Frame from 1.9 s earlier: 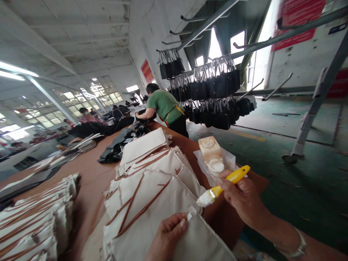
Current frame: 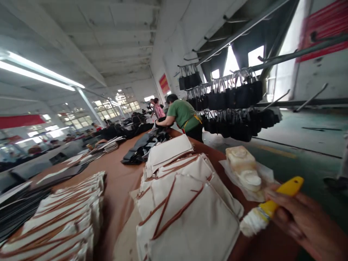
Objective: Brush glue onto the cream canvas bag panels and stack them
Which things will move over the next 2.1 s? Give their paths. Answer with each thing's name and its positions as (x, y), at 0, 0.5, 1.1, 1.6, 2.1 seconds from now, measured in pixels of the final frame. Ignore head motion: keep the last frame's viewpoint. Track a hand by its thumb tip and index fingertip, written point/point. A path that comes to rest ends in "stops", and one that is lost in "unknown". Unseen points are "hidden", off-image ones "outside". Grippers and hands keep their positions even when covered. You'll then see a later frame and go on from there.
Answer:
yellow-handled glue brush: (270, 207) (320, 204) (326, 202) (282, 185) (247, 185)
cream canvas panel with brown trim: (196, 228) (206, 212) (215, 210) (215, 214) (231, 227)
right hand: (269, 189)/(273, 201) (316, 187)/(319, 202) (323, 186)/(326, 203) (286, 175)/(280, 183) (246, 176)/(247, 184)

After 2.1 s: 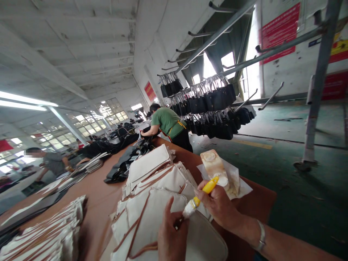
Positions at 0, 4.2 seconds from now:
yellow-handled glue brush: (200, 197) (235, 194)
cream canvas panel with brown trim: (193, 239) outside
left hand: (187, 217)/(171, 199) (203, 230)/(203, 230)
right hand: (198, 189)/(201, 195) (239, 184)/(244, 191)

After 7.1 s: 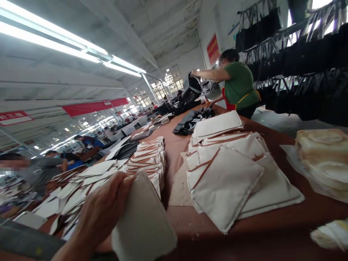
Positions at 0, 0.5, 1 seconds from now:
cream canvas panel with brown trim: (142, 221) (133, 200) (151, 159)
cream canvas panel with brown trim: (226, 186) (226, 186) (223, 172)
left hand: (131, 182)/(128, 188) (145, 192)/(143, 193) (201, 163)/(199, 161)

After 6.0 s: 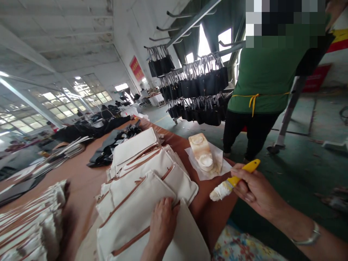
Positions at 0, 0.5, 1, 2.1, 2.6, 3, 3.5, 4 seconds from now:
yellow-handled glue brush: (234, 181) (206, 194) (204, 196) (220, 204) (223, 202) (226, 200) (229, 198) (232, 196)
cream canvas panel with brown trim: (171, 243) (174, 246) (184, 256) outside hidden hidden hidden hidden
cream canvas panel with brown trim: (136, 214) (136, 214) (136, 214) (136, 214) (136, 214) (136, 214) (143, 216) (138, 221)
left hand: (176, 206)/(175, 205) (181, 211)/(183, 217) (190, 228)/(190, 229) outside outside unknown
right hand: (233, 170)/(238, 177) (201, 185)/(205, 192) (202, 188)/(206, 195) (213, 190)/(217, 197) unknown

